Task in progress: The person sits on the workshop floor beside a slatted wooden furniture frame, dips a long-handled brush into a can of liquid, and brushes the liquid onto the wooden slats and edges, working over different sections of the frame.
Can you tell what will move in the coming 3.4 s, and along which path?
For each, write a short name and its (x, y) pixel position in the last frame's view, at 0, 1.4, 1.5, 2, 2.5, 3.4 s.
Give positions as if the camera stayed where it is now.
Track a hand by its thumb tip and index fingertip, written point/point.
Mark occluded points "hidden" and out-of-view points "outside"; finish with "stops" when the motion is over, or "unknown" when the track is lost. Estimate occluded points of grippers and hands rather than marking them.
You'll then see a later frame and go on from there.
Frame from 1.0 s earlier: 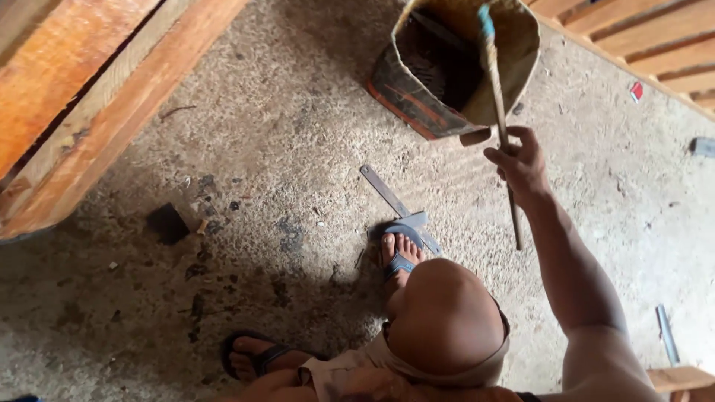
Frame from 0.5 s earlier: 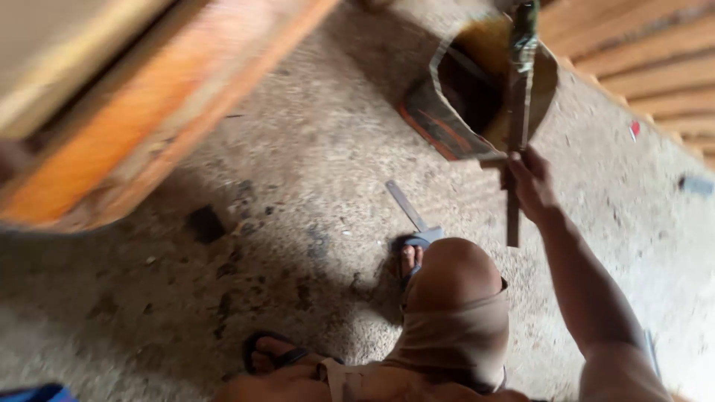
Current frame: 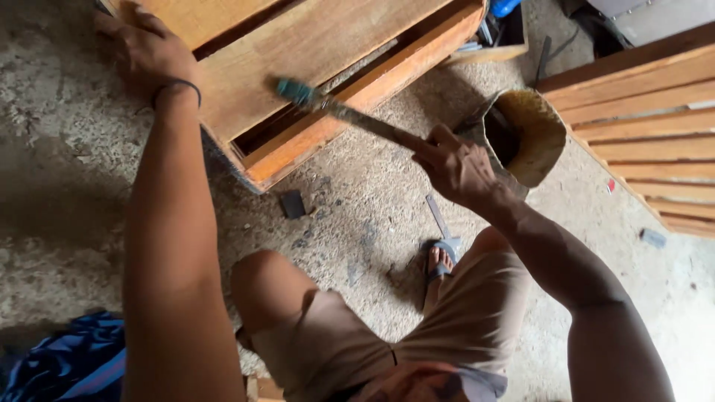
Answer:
long-handled wooden brush with teal tip: (393, 134) (349, 168) (389, 126) (465, 101) (495, 83) (478, 93)
right hand: (426, 156)/(411, 134) (391, 204)/(388, 192) (408, 188)/(408, 185) (449, 156)/(450, 147) (486, 113)/(494, 86) (495, 120)/(476, 88)

